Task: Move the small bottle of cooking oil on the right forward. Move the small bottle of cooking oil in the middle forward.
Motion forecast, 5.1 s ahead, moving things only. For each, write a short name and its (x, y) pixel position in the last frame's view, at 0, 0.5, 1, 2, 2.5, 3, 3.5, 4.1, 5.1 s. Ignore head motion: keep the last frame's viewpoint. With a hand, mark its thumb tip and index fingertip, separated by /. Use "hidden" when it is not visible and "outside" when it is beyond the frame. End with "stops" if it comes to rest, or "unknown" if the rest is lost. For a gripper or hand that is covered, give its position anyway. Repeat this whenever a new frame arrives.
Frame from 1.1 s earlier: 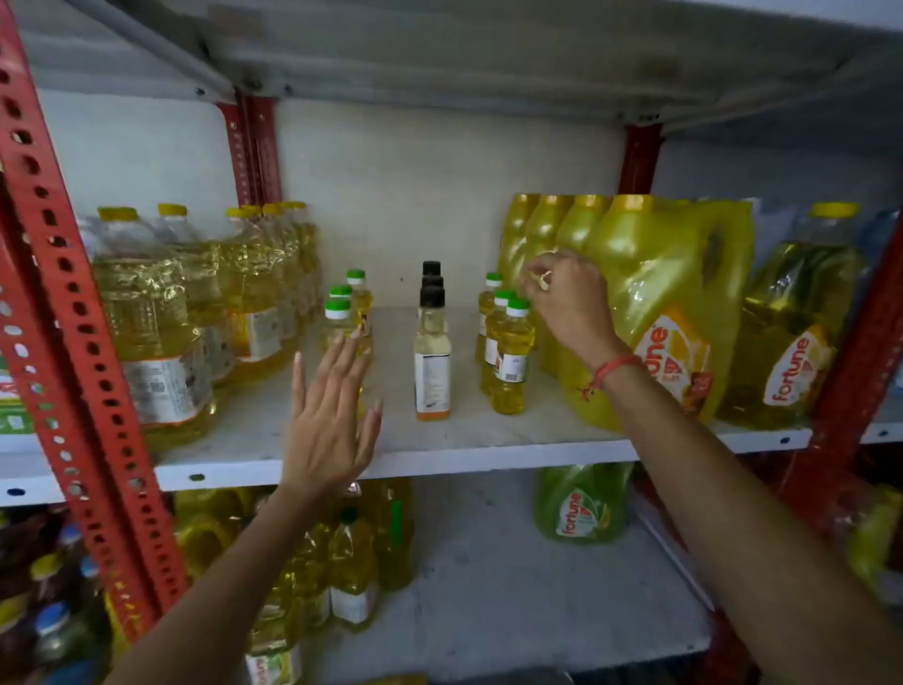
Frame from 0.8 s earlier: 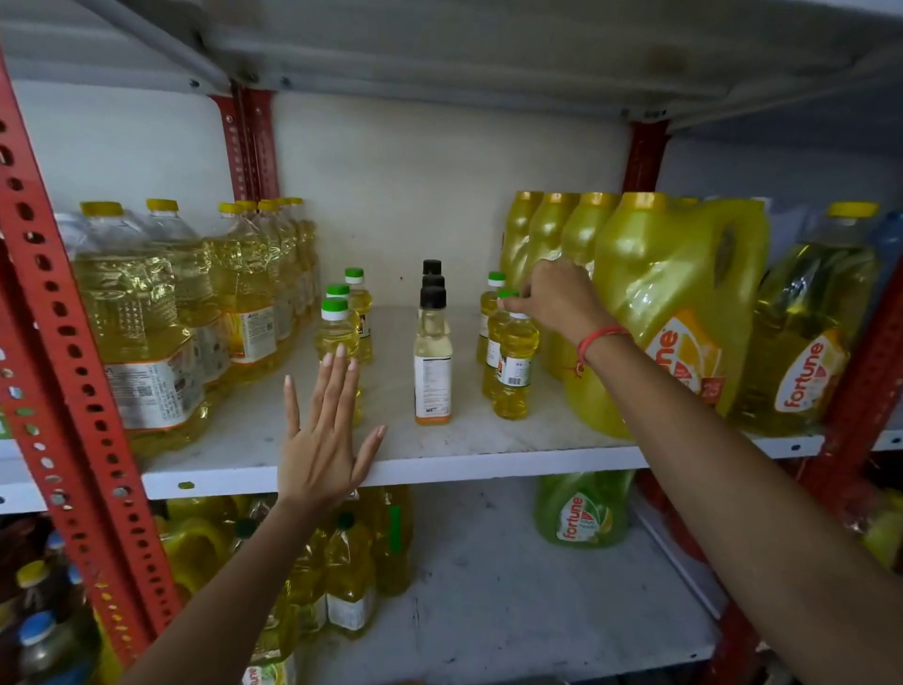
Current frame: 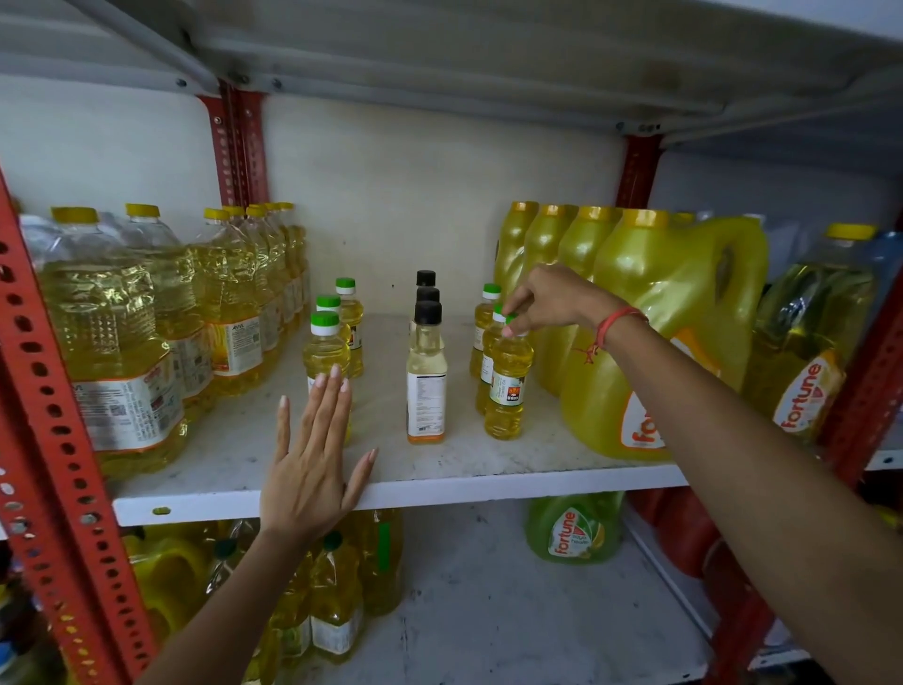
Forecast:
small oil bottle with green cap: (508, 381) (514, 397) (531, 409) stops
small square oil bottle with black cap: (426, 383) (426, 383) (426, 383) (426, 384) (430, 381) (430, 381) (434, 401) stops
right hand: (503, 336)/(506, 316) (512, 351)/(509, 326) (529, 361)/(524, 334) (398, 318)/(431, 308) (429, 322)/(417, 303) (427, 322)/(428, 296) (433, 337)/(429, 311) (429, 344)/(427, 316) (432, 345)/(430, 313)

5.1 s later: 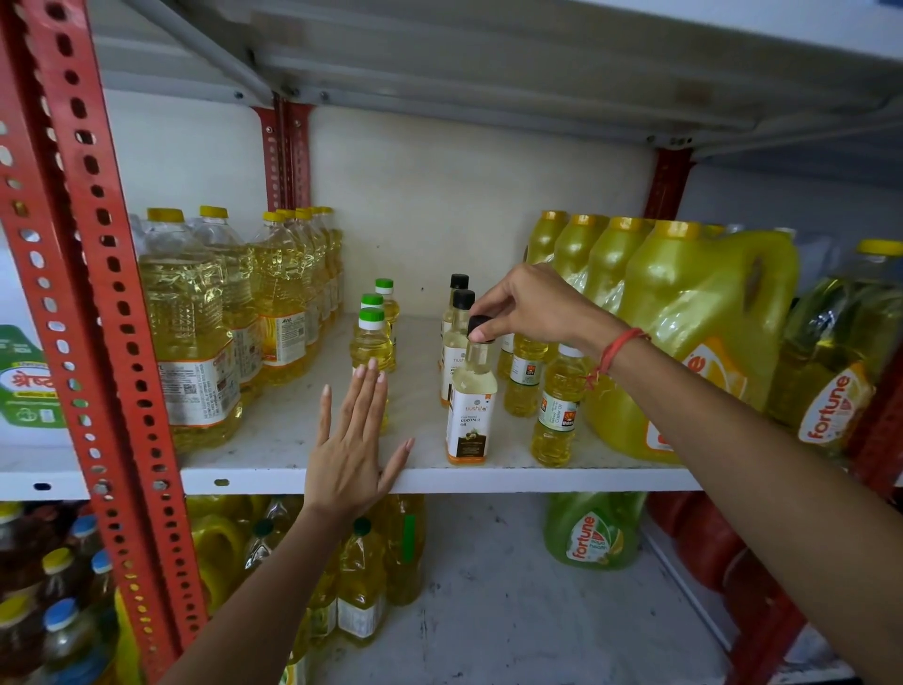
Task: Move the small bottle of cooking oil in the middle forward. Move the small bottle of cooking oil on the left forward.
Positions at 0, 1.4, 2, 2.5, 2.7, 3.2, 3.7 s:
small oil bottle with green cap: (371, 366) (369, 379) (363, 379) (364, 397) stops
left hand: (412, 433)/(380, 378) (368, 455)/(305, 370) (372, 482)/(315, 371) (374, 487)/(316, 375) (373, 486)/(317, 374) (373, 488)/(317, 377) (362, 475)/(302, 380)
right hand: (472, 342)/(470, 312) (369, 325)/(362, 309) (350, 330)/(360, 312) (356, 339)/(365, 319) (356, 342)/(363, 321) (348, 344)/(354, 322) (342, 341)/(363, 310)

